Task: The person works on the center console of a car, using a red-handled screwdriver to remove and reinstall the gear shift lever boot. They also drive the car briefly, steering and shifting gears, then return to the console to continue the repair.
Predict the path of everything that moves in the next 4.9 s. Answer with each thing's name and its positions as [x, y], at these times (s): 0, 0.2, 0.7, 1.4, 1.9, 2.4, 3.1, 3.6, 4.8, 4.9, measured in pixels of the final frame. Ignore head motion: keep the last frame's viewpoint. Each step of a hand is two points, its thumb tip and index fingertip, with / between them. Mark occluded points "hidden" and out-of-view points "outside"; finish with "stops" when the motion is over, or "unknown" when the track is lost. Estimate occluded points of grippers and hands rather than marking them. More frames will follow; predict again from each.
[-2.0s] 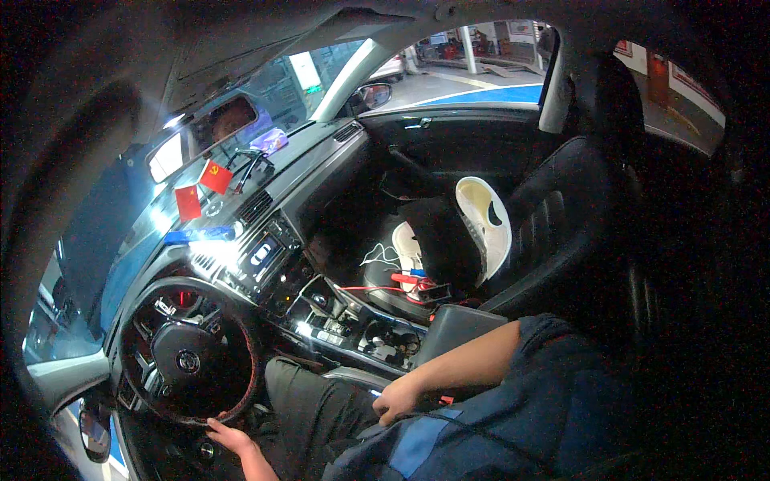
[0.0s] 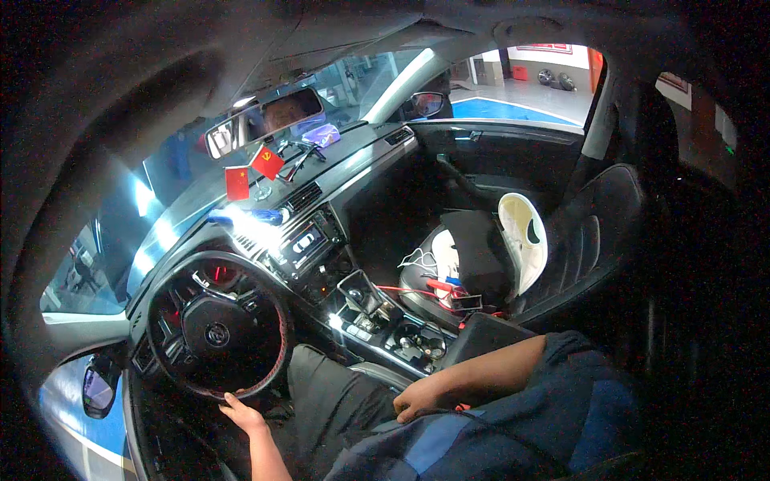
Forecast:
left hand: [223, 394]/[220, 396] [223, 394]/[220, 395] [223, 395]/[218, 400] [227, 384]/[225, 390] [212, 386]/[227, 381] [189, 237]/[175, 226] [175, 345]/[169, 321] [205, 236]/[187, 243] [174, 348]/[156, 348] [174, 347]/[159, 350]
right hand: [396, 424]/[405, 416] [397, 425]/[406, 416] [399, 427]/[407, 419] [400, 416]/[407, 405] [397, 420]/[403, 409] [385, 428]/[390, 421] [380, 430]/[387, 421] [399, 419]/[403, 411] [407, 424]/[415, 419] [414, 423]/[419, 412]

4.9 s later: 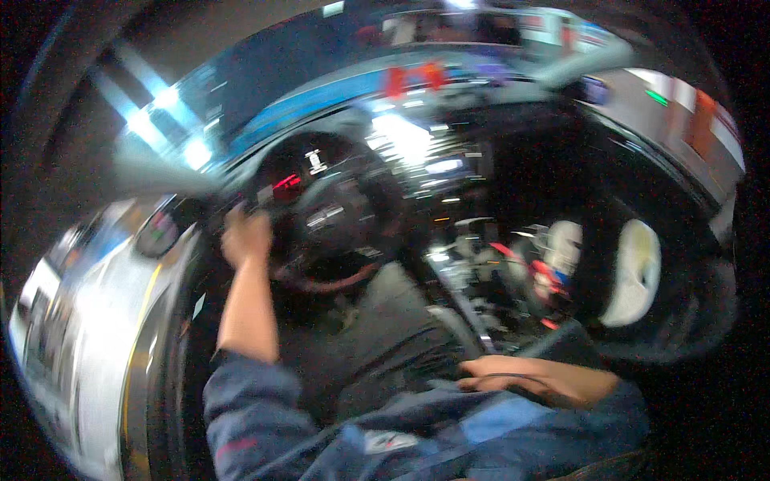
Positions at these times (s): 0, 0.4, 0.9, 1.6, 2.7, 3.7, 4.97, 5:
black steering wheel: [325, 216] [333, 211] [334, 215] [330, 225] [311, 240] [345, 239] [317, 252] [319, 254]
left hand: [259, 215]/[240, 214] [268, 176]/[254, 167] [262, 178]/[251, 170] [255, 188]/[242, 178] [229, 228]/[201, 224] [296, 310]/[271, 318] [263, 312]/[243, 295] [255, 306]/[235, 286]
right hand: [458, 387]/[467, 379] [474, 384]/[477, 376] [478, 389]/[481, 380] [483, 396]/[489, 384] [483, 407]/[482, 388] [518, 402]/[519, 386] [515, 419]/[510, 401] [516, 420]/[510, 402]

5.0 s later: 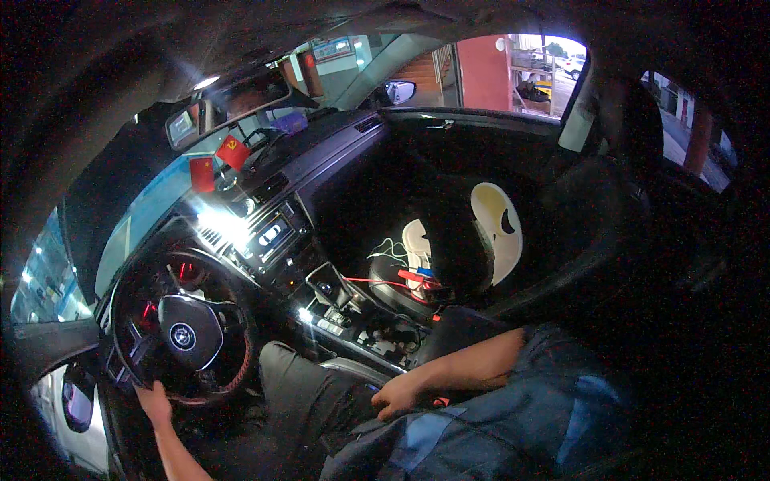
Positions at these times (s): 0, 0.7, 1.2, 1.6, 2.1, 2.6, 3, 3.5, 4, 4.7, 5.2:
black steering wheel: [183, 333] [191, 325] [183, 337] [179, 339] [189, 335] [186, 349] [185, 342] [170, 331] [160, 338] [156, 334] [159, 356]
left hand: [153, 383]/[137, 372] [142, 360]/[131, 365] [158, 385]/[146, 389] [192, 393]/[189, 403] [181, 396]/[165, 403] [177, 399]/[146, 403] [194, 395]/[167, 406] [211, 383]/[204, 396] [217, 401]/[215, 400] [160, 395]/[159, 398] [123, 399]/[115, 396]
right hand: [378, 423]/[378, 408] [390, 410]/[391, 398] [380, 420]/[383, 405] [376, 424]/[379, 410] [392, 410]/[390, 392] [177, 311]/[169, 298] [112, 350]/[118, 334] [138, 390]/[138, 381] [185, 410]/[189, 404] [101, 317]/[102, 298] [192, 318]/[200, 305]

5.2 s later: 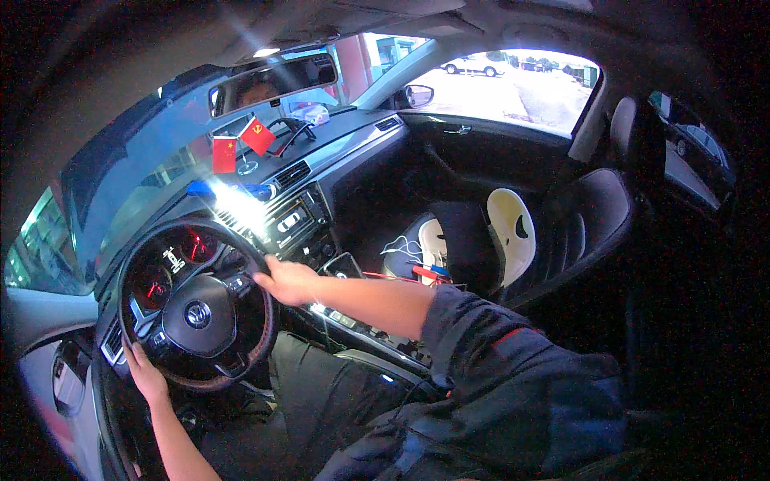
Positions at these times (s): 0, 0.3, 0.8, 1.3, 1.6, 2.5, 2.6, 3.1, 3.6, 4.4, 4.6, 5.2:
black steering wheel: [197, 311] [197, 312] [200, 308] [199, 312] [191, 318] [198, 312] [199, 312] [182, 334] [187, 327] [201, 320] stops
left hand: [134, 346]/[125, 338] [123, 323]/[114, 313] [149, 242]/[138, 233] [147, 249]/[136, 237] [115, 305]/[105, 304] [139, 257]/[119, 265] [142, 252]/[119, 270] [122, 371]/[118, 380] [162, 390]/[171, 403] [167, 386]/[177, 397] [167, 385]/[176, 398] [165, 391]/[175, 402]
right hand: [257, 279]/[270, 265] [337, 357]/[333, 339] [385, 387]/[378, 374] [388, 391]/[381, 375] [387, 394]/[379, 380] [396, 391]/[392, 374] [397, 390]/[393, 372] [407, 401]/[397, 387] [412, 393]/[400, 379] [422, 381]/[409, 367] stops

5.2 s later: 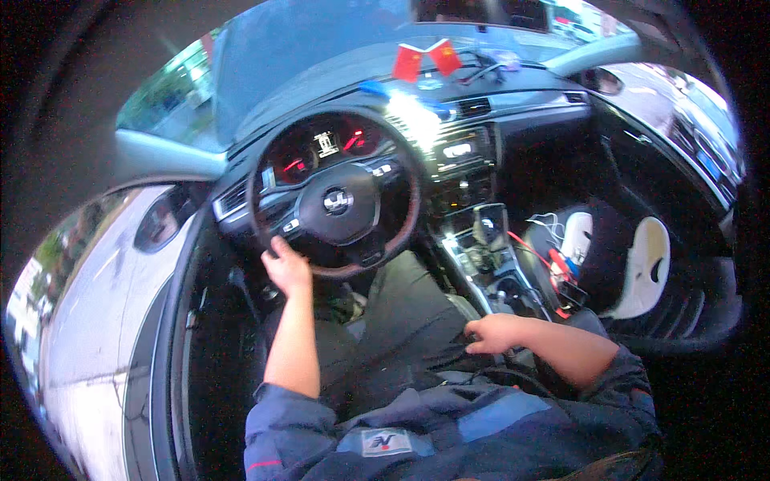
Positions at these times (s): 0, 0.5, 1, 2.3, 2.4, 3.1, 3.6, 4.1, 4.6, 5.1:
gear shift lever with black leather boot: [490, 224] [490, 224] [490, 224] [480, 213] [479, 212] [479, 213] [476, 204] [480, 208] stops
left hand: [275, 235]/[277, 245] [276, 233]/[269, 247] [275, 230]/[271, 242] [267, 228]/[265, 240] [267, 229]/[266, 240] [289, 244]/[290, 246] [316, 257]/[311, 255] [310, 259]/[310, 256] [463, 323]/[469, 316] [546, 268]/[551, 257]
right hand: [469, 351]/[471, 335] [468, 353]/[469, 336] [465, 338]/[469, 327] [474, 225]/[472, 215] [473, 226]/[470, 216] [471, 225]/[471, 217] [474, 216]/[472, 209] [488, 221]/[477, 202] [505, 253]/[512, 251] [488, 261]/[497, 256]

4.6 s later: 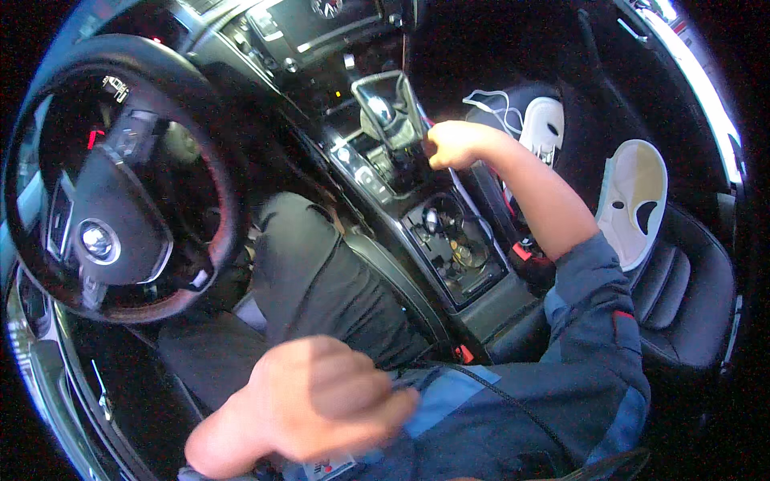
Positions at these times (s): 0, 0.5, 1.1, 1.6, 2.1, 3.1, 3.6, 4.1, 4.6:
left hand: [378, 415]/[387, 401] [533, 302]/[547, 284] [408, 286]/[388, 287] [318, 140]/[319, 136] [367, 199]/[361, 198] [372, 121]/[355, 101] [368, 122]/[331, 108] [330, 178]/[328, 154] [349, 196]/[346, 161]
right hand: [433, 164]/[444, 157] [409, 175]/[420, 163] [408, 170]/[420, 164] [410, 171]/[412, 165] [402, 160]/[392, 143] [399, 156]/[397, 146] [401, 158]/[402, 153] stops

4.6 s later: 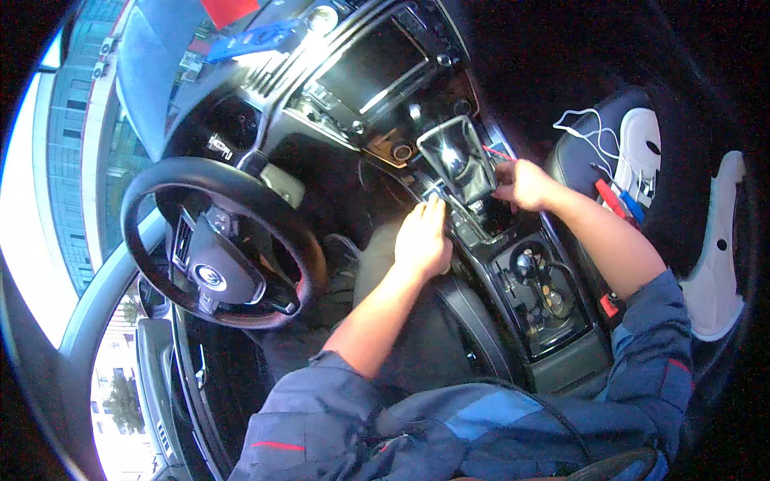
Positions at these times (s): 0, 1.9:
left hand: [443, 235]/[439, 201] [423, 267]/[425, 239]
right hand: [492, 194]/[494, 188] [456, 175]/[454, 160]

